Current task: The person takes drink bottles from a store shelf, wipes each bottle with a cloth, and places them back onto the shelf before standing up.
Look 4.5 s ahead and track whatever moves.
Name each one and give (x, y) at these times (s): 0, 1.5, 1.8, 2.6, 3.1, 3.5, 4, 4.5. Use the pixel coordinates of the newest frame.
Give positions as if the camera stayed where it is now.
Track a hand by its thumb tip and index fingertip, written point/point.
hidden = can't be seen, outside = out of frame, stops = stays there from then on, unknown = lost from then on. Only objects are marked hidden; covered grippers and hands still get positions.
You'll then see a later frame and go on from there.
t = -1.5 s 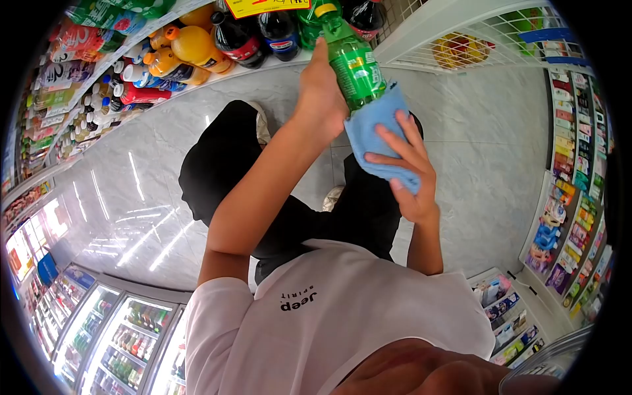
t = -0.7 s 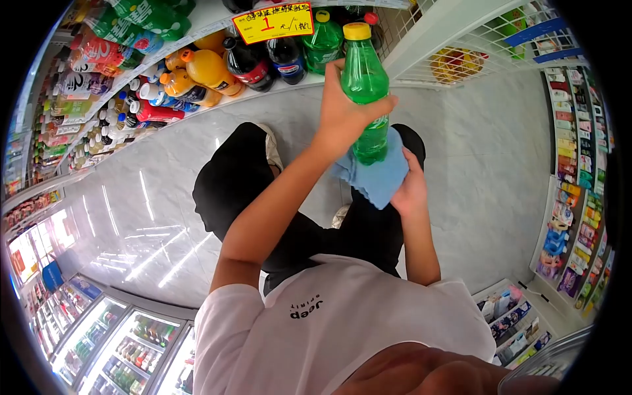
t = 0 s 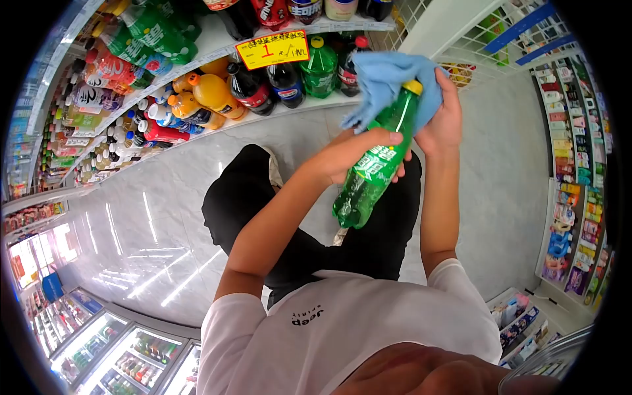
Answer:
blue cleaning cloth: (385, 81) (381, 167) (386, 165) stops
translucent green Sprite bottle: (378, 158) (182, 26) (182, 21) (180, 19) (183, 17) stops
left hand: (399, 135)/(405, 143) (193, 17)/(157, 9) (190, 14)/(150, 6) (184, 11)/(147, 8) (185, 6)/(147, 0) (191, 11)/outside (186, 10)/outside (193, 11)/outside
right hand: (440, 70)/(411, 61) (402, 156)/(391, 158) (413, 155)/(400, 152) (416, 159)/(403, 153) unknown

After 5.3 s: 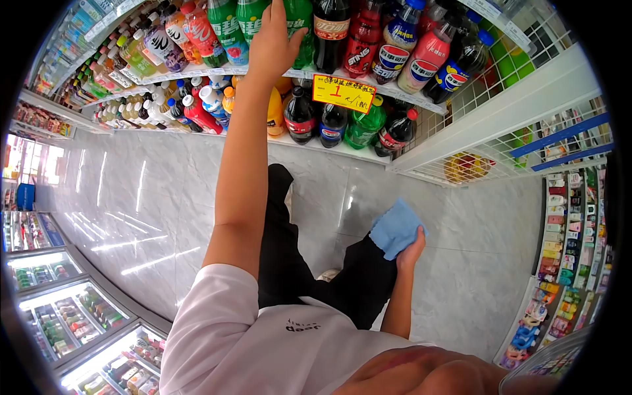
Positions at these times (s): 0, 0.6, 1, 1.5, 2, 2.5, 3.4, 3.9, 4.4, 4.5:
left hand: (299, 31)/outside (298, 26)/outside (258, 15)/outside (265, 20)/outside (264, 21)/outside (267, 22)/outside (270, 23)/(235, 0) (265, 25)/(230, 5) (268, 26)/(235, 7) (269, 27)/(235, 8)

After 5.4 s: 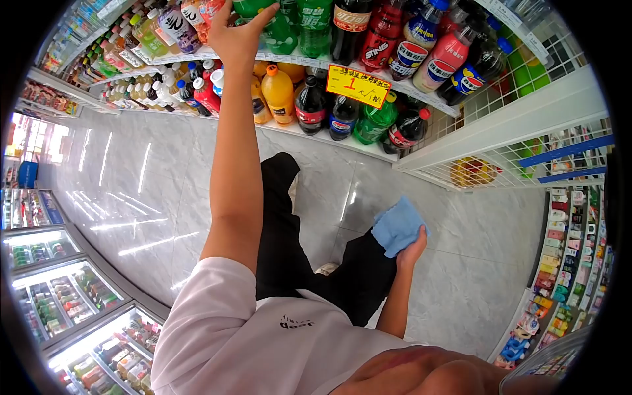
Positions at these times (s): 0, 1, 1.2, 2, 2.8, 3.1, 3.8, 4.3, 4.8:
blue cleaning cloth: (397, 226) (457, 205) (444, 172) (390, 218) (432, 176) (389, 218) (413, 181) (413, 192) (417, 187)
green-wrapped Sprite bottle: (261, 16) (404, 200) (410, 219) (403, 164) (408, 196) (403, 169) (397, 209) (398, 204) (400, 204)
left hand: (274, 6)/outside (405, 154)/(429, 186) (417, 174)/(432, 211) (391, 141)/(415, 156) (406, 155)/(423, 172) (390, 143)/(413, 164) (396, 159)/(416, 178) (401, 158)/(422, 178) (402, 162)/(418, 176)
right hand: (424, 226)/(415, 220) (469, 226)/(460, 201) (452, 190)/(441, 167) (390, 259)/(375, 238) (445, 186)/(430, 158) (396, 248)/(386, 216) (426, 205)/(404, 187) (427, 217)/(411, 190) (429, 209)/(414, 182)

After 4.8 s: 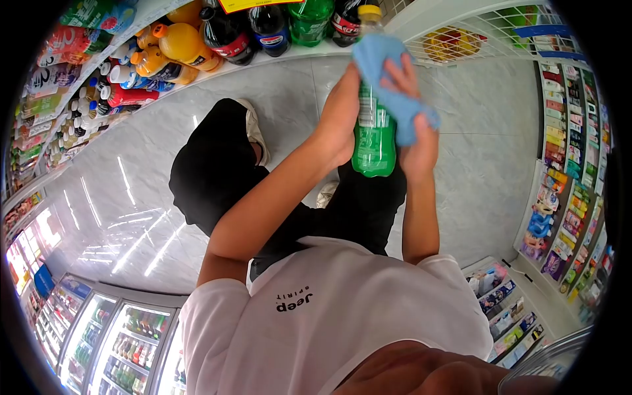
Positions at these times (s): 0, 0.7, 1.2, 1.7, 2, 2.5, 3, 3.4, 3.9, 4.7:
blue cleaning cloth: (389, 84) (397, 78) (364, 139) (413, 67) (377, 91) (398, 109) (397, 69) (393, 144) (414, 64) (365, 167)
green-wrapped Sprite bottle: (373, 111) (375, 116) (357, 72) (389, 117) (372, 125) (376, 109) (379, 106) (358, 84) (381, 109) (356, 95)
left hand: (355, 54)/(387, 65) (353, 64)/(391, 76) (330, 54)/(380, 72) (370, 70)/(401, 87) (348, 66)/(385, 72) (364, 54)/(401, 73) (351, 60)/(389, 69) (326, 55)/(372, 67) (359, 69)/(393, 83) (325, 56)/(356, 74)
right hand: (418, 112)/(383, 77) (421, 91)/(389, 59) (397, 187)/(360, 162) (439, 82)/(401, 50) (400, 136)/(367, 103) (434, 145)/(395, 101) (424, 89)/(384, 54) (421, 172)/(383, 136) (435, 68)/(400, 35) (365, 190)/(360, 160)

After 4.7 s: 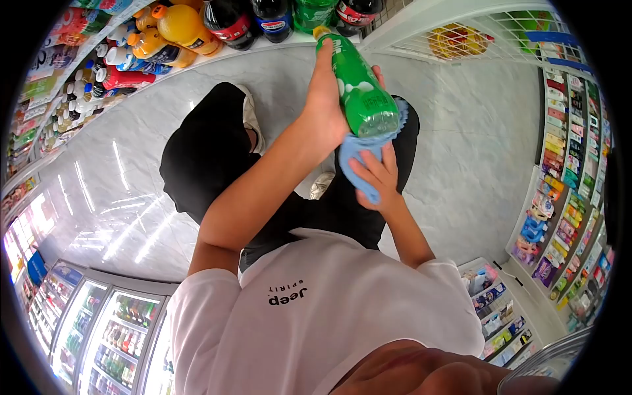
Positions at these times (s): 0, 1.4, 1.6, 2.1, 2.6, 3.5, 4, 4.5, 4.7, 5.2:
blue cleaning cloth: (363, 158) (466, 75) (471, 55) (372, 105) (358, 132) (368, 133) stops
green-wrapped Sprite bottle: (358, 84) (404, 131) (395, 107) hidden hidden hidden hidden hidden hidden hidden
left hand: (329, 42)/(360, 63) (422, 171)/(418, 112) (408, 149)/(394, 76) unknown
right hand: (363, 182)/(359, 151) (499, 96)/(466, 73) (530, 107)/(509, 53) (405, 91)/(380, 78) (380, 120)/(361, 113) (393, 124)/(372, 117) (391, 121)/(371, 112) stops

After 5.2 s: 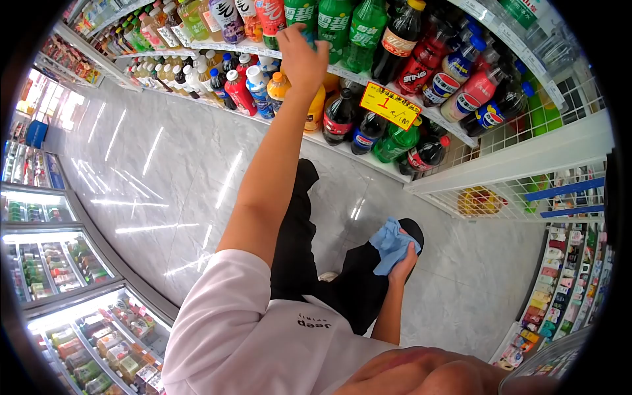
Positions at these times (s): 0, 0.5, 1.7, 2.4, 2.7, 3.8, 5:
blue cleaning cloth: (391, 244) (393, 245) (392, 245) (402, 250) (430, 248) (445, 211) (464, 190)
green and blue Sprite bottle: (300, 17) (301, 13) (283, 15) (479, 185) (460, 213) (433, 228) (440, 218)
left hand: (324, 43)/(300, 24) (314, 32)/(283, 17) (309, 36)/(267, 17) (427, 150)/(453, 171) (436, 178)/(457, 213) (431, 182)/(450, 207) (437, 184)/(447, 207)
right hand: (413, 243)/(401, 233) (414, 244)/(402, 235) (414, 243)/(402, 233) (422, 244)/(411, 230) (444, 250)/(439, 229) (434, 248)/(427, 217) (476, 207)/(459, 178)

